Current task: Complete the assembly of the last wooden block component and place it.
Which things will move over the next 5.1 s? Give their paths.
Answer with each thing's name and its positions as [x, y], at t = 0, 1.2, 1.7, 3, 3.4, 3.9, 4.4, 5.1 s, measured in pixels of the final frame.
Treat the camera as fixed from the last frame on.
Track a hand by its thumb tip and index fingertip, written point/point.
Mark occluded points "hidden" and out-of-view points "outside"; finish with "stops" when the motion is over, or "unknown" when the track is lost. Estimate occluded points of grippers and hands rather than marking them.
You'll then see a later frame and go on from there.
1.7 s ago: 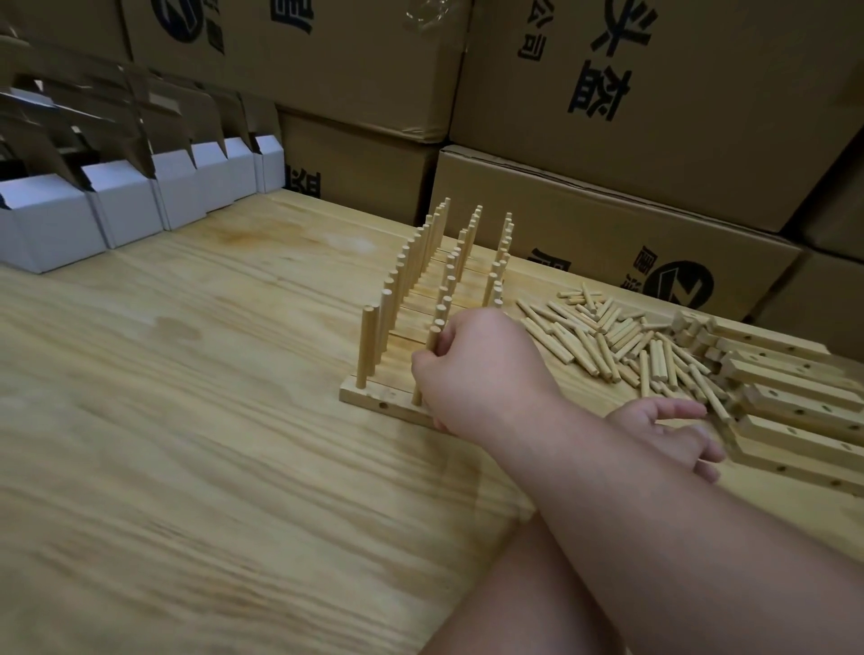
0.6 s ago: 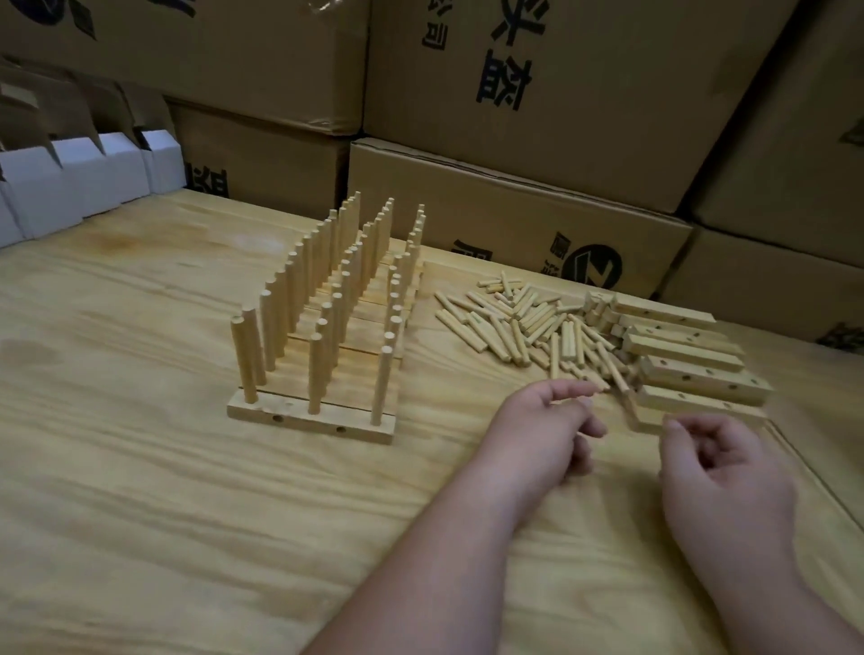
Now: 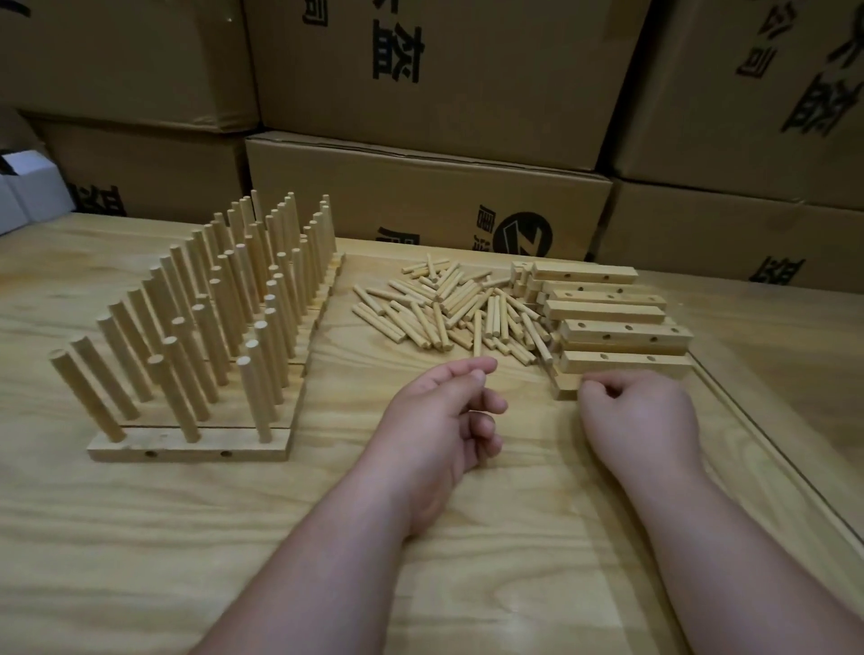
wooden bar with drilled holes: [607, 386] [432, 375] [420, 389] [413, 378] [423, 385] [421, 396] [421, 407] [437, 408]
wooden dowel peg: hidden hidden hidden [468, 298] [470, 360] [503, 328] [483, 328] [490, 323]
wooden dowel peg: hidden hidden hidden [477, 307] [465, 358] [450, 401] [456, 399] [461, 388]
left hand: [480, 375]/[497, 365] [415, 335]/[424, 337] [407, 336]/[424, 332] [389, 330]/[406, 314] [401, 332]/[423, 322] [406, 342]/[430, 330] [389, 335]/[439, 335] [426, 332]/[449, 346]
right hand: [597, 386]/[577, 385] [478, 381]/[478, 385] [472, 358]/[492, 338] [480, 328]/[475, 330] [472, 376]/[454, 379] [507, 338]/[502, 315] [495, 319]/[479, 314] [497, 318]/[484, 311]

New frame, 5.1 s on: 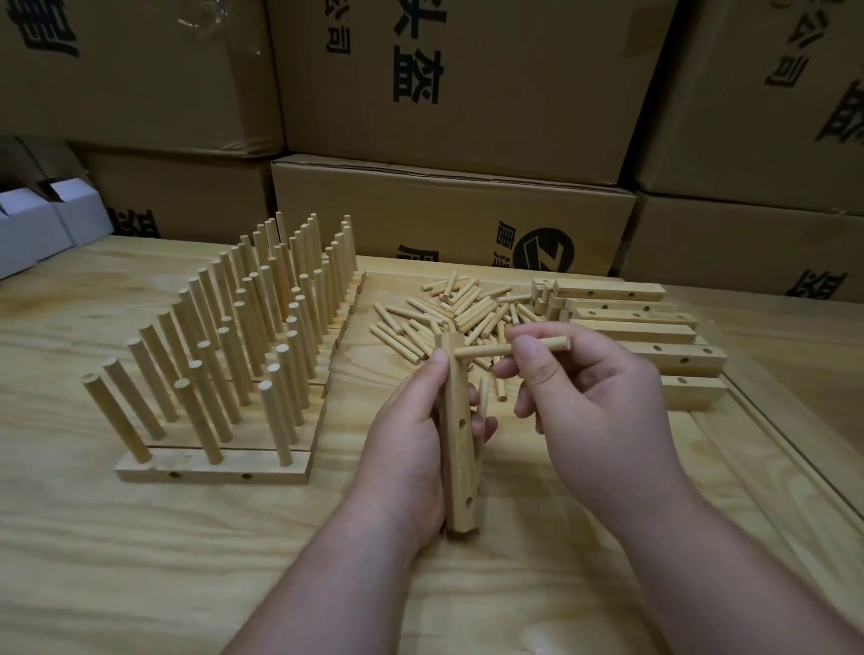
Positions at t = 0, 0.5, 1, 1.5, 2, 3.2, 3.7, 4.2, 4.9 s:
wooden bar with drilled holes: [458, 432] [468, 450] [475, 475] [485, 484] [482, 485] [457, 454] [455, 456] [454, 460] [456, 443]
wooden dowel peg: [512, 348] [532, 347] [500, 360] [513, 362] [497, 362] [442, 330] [440, 334] [439, 335] [424, 325]
wooden dowel peg: [482, 412] [487, 403] [492, 441] [498, 445] [491, 442] [483, 378] [473, 389] [472, 392] [470, 369]
left hand: [446, 354]/[469, 369] [473, 369]/[481, 382] [424, 350]/[482, 411] [442, 361]/[491, 416] [427, 362]/[484, 412] [387, 352]/[444, 385] [381, 354]/[438, 390] [378, 355]/[437, 393] [371, 354]/[429, 385]
right hand: [519, 343]/[506, 336] [549, 327]/[527, 336] [505, 341]/[488, 354] [519, 340]/[502, 354] [497, 340]/[488, 354] [497, 342]/[481, 364] [476, 361]/[462, 382] [475, 361]/[461, 377] [478, 411]/[474, 358]

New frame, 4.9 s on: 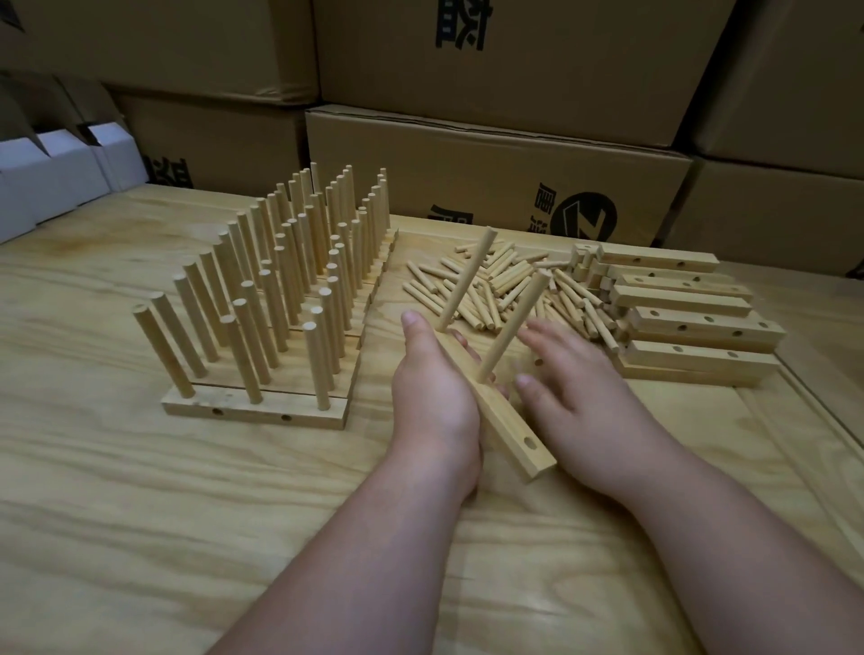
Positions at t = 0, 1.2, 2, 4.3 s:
wooden bar with drilled holes: [494, 400] [453, 376] [451, 379] [193, 436]
wooden dowel peg: [467, 278] [439, 269] [442, 273] [119, 372]
wooden dowel peg: [513, 327] [470, 317] [471, 326] [200, 376]
wooden dowel peg: hidden [542, 368] [512, 387] [283, 383]
left hand: [411, 306]/[469, 341] [409, 315]/[455, 326] [405, 315]/[457, 334] unknown
right hand: [517, 371]/[514, 317] [545, 348]/[535, 360] [502, 386]/[491, 387] [191, 346]/[219, 333]

